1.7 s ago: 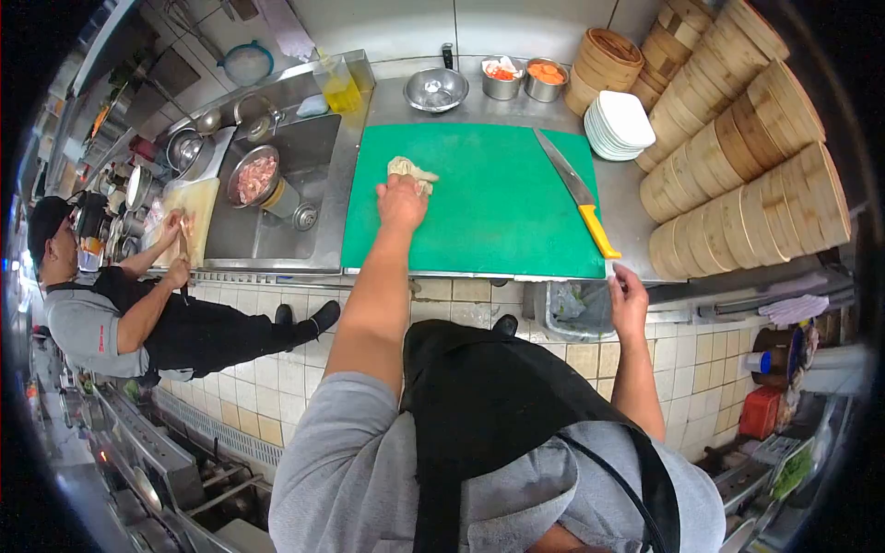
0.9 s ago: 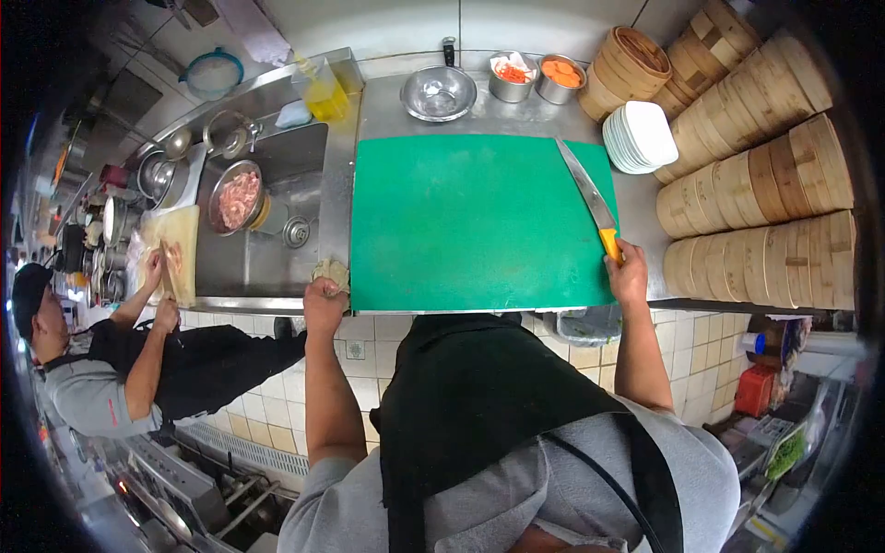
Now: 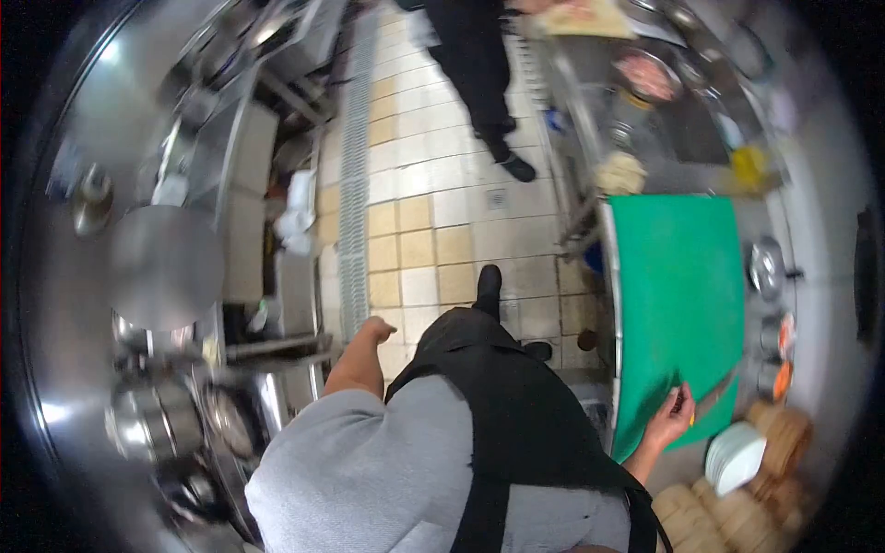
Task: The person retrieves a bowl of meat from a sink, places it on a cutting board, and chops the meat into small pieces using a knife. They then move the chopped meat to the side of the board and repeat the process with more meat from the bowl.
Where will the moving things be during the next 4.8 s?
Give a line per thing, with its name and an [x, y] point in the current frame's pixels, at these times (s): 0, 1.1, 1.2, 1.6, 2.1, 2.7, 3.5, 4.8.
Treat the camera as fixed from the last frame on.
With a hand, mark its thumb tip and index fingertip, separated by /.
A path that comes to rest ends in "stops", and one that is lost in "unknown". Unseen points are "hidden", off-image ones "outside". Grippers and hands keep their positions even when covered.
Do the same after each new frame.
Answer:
steel bowl of pale meat pieces: hidden [174, 326] [174, 326] [174, 326] [185, 324] [177, 273] [261, 236] [784, 265]
left hand: [397, 332]/[387, 324] [252, 329]/[253, 331] [237, 331]/[240, 332] [186, 325]/[194, 326] [194, 332]/[194, 326] [189, 288]/[187, 285] [263, 263]/[267, 256] [761, 256]/[758, 260]
right hand: [675, 390]/[685, 383] [502, 259]/[502, 255] [503, 250]/[504, 247] [462, 242]/[467, 241] [478, 330]/[485, 326] [453, 300]/[460, 295] [502, 388]/[508, 386] [541, 427]/[545, 431]

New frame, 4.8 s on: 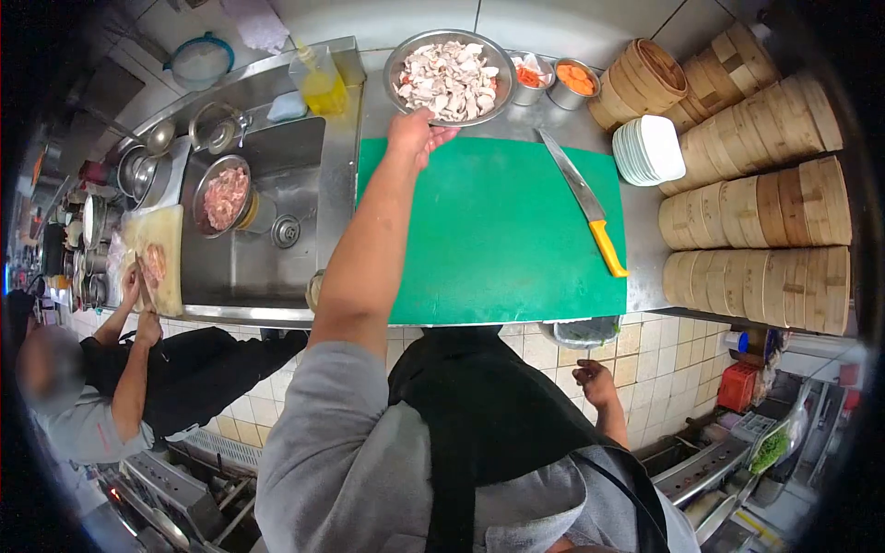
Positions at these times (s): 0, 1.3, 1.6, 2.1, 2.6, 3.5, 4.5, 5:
yellow-handled knife: [588, 202] [588, 202] [588, 202] [586, 205] [596, 240] [615, 280] [586, 275] [556, 253]
handful of pale meat pieces: hidden hidden [496, 109] [496, 213] [520, 219] [516, 246] [508, 238] [521, 242]
left hand: [433, 111]/[437, 112] [459, 73]/[451, 51] [498, 125]/[500, 95] [484, 241]/[483, 183] [534, 247]/[521, 186] [523, 281]/[530, 234] [504, 248]/[505, 212] [522, 255]/[525, 227]
right hand: [573, 373]/[577, 363] [595, 385]/[602, 376] [600, 363]/[606, 354] [603, 254]/[614, 236] [603, 293]/[616, 268] [630, 334]/[634, 315] [590, 324]/[597, 308] [576, 312]/[581, 276]

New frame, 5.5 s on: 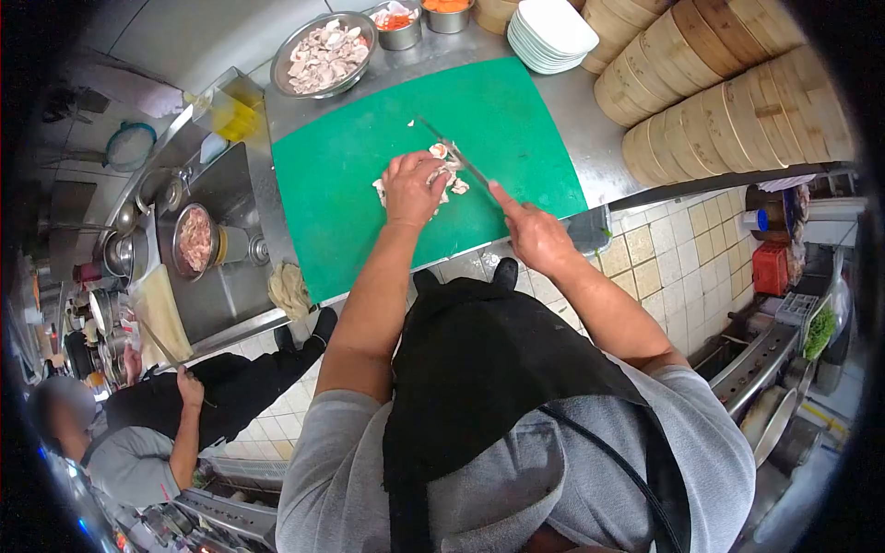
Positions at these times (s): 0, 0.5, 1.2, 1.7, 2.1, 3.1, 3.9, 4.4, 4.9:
yellow-handled knife: [472, 169] [472, 170] [467, 164] [457, 166] [452, 179] [455, 175] [459, 171] [446, 176] [445, 179]
left hand: [447, 177]/[441, 164] [446, 176]/[440, 165] [439, 178]/[427, 159] [432, 186]/[418, 164] [425, 183]/[421, 172] [425, 183]/[417, 173] [443, 184]/[425, 157] [438, 182]/[426, 165] [432, 189]/[423, 180]
right hand: [512, 223]/[497, 180] [515, 221]/[501, 180] [512, 222]/[497, 181] [507, 226]/[489, 184] [506, 228]/[484, 188] [509, 222]/[489, 183] [509, 218]/[488, 178] [501, 224]/[478, 182] [500, 224]/[477, 185]

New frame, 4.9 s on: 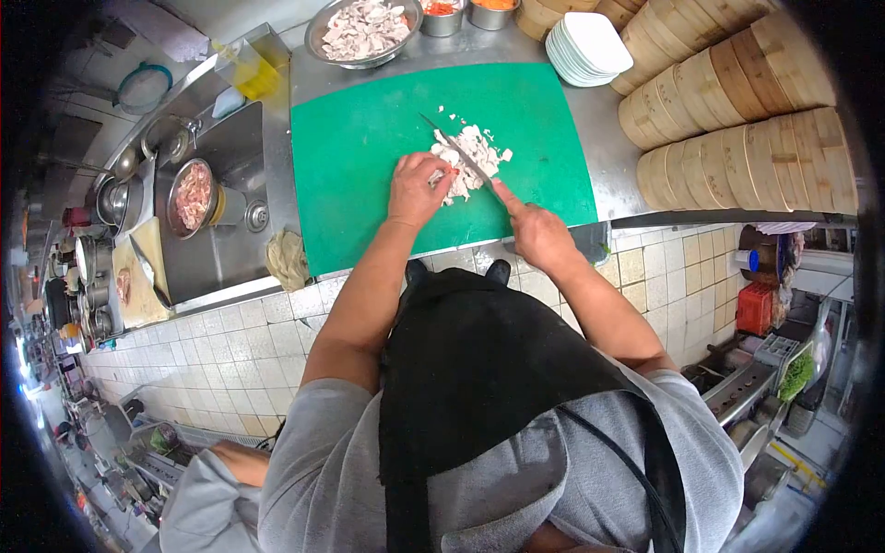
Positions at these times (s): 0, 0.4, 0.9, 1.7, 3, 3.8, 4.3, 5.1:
yellow-handled knife: [474, 167] [472, 153] [484, 151] [463, 156] [452, 165] [448, 178] [446, 177] [513, 156]
left hand: [452, 177]/[445, 166] [448, 176]/[439, 163] [444, 194]/[434, 176] [447, 191]/[437, 175] [441, 199]/[435, 186] [429, 205]/[422, 193] [411, 209]/[398, 202] [468, 201]/[436, 136]
right hand: [515, 222]/[499, 180] [510, 221]/[495, 177] [520, 216]/[502, 172] [505, 215]/[487, 174] [502, 224]/[481, 185] [502, 234]/[477, 196] [501, 233]/[477, 193] [542, 214]/[536, 170]

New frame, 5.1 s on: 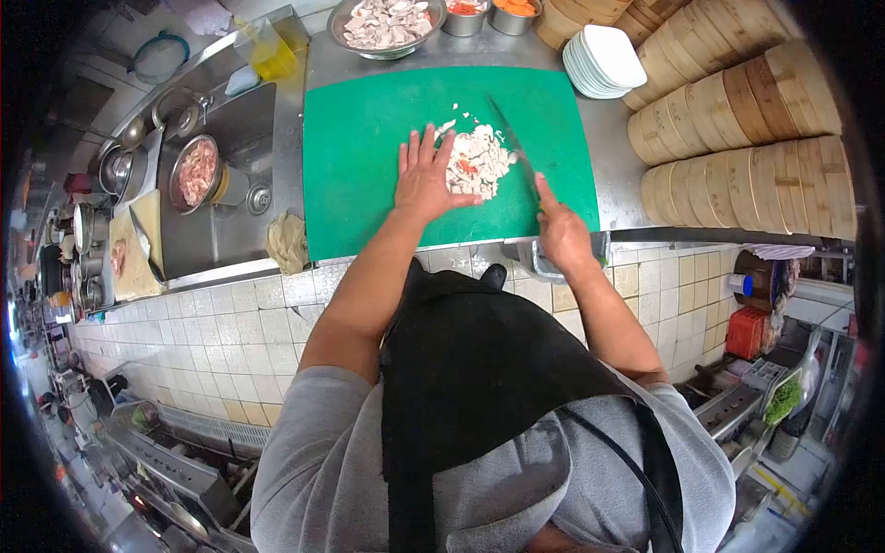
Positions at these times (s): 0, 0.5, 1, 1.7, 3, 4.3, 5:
yellow-handled knife: [523, 159] [482, 162] [478, 165] [532, 185] [488, 148] [478, 159] [459, 179]
left hand: [474, 199]/[449, 132] [463, 177]/[449, 144] [457, 179]/[453, 161] [469, 198]/[473, 128] [456, 163]/[456, 157] [450, 179]/[448, 175] [445, 183]/[442, 177]
right hand: [546, 218]/[544, 175] [515, 226]/[505, 180] [513, 224]/[501, 181] [538, 228]/[549, 189] [513, 213]/[506, 168] [511, 219]/[498, 176] [504, 228]/[485, 187]

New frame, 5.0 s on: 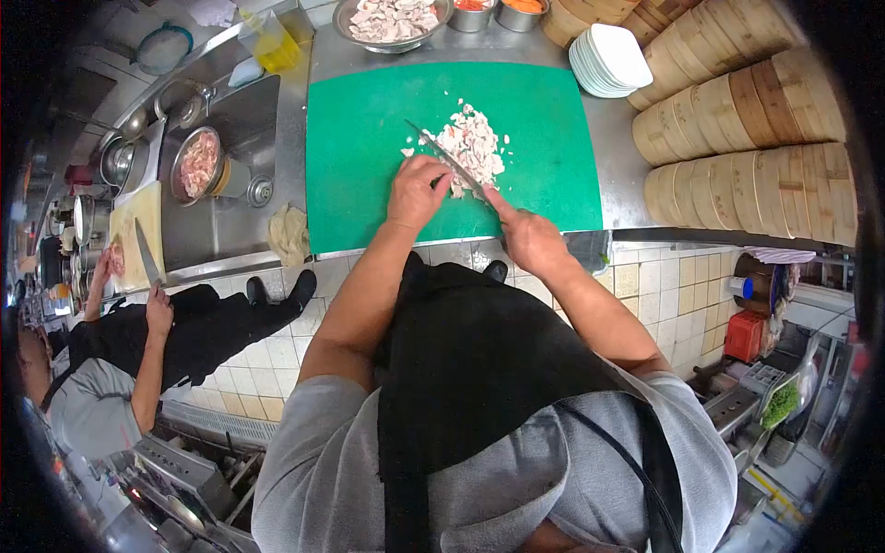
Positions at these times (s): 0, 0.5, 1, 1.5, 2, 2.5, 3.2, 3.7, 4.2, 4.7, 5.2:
yellow-handled knife: [463, 174] [471, 164] [489, 148] [520, 170] [488, 147] [490, 152] [494, 154] [507, 152] [523, 136] [561, 158] [538, 164]
left hand: [449, 178]/[446, 172] [428, 188]/[406, 152] [469, 218]/[430, 135] [488, 159]/[469, 114] [458, 151]/[456, 134] [458, 150]/[458, 141] [458, 150]/[457, 142] [458, 152]/[457, 144] [456, 152]/[456, 145] [487, 218]/[451, 136] [492, 155]/[462, 103]
right hand: [507, 224]/[490, 183] [514, 219]/[500, 174] [533, 202]/[515, 161] [522, 214]/[536, 175] [514, 205]/[509, 157] [519, 205]/[508, 160] [527, 212]/[516, 168] [536, 211]/[528, 167] [547, 185]/[539, 142] [576, 216]/[578, 174] [545, 223]/[552, 180]

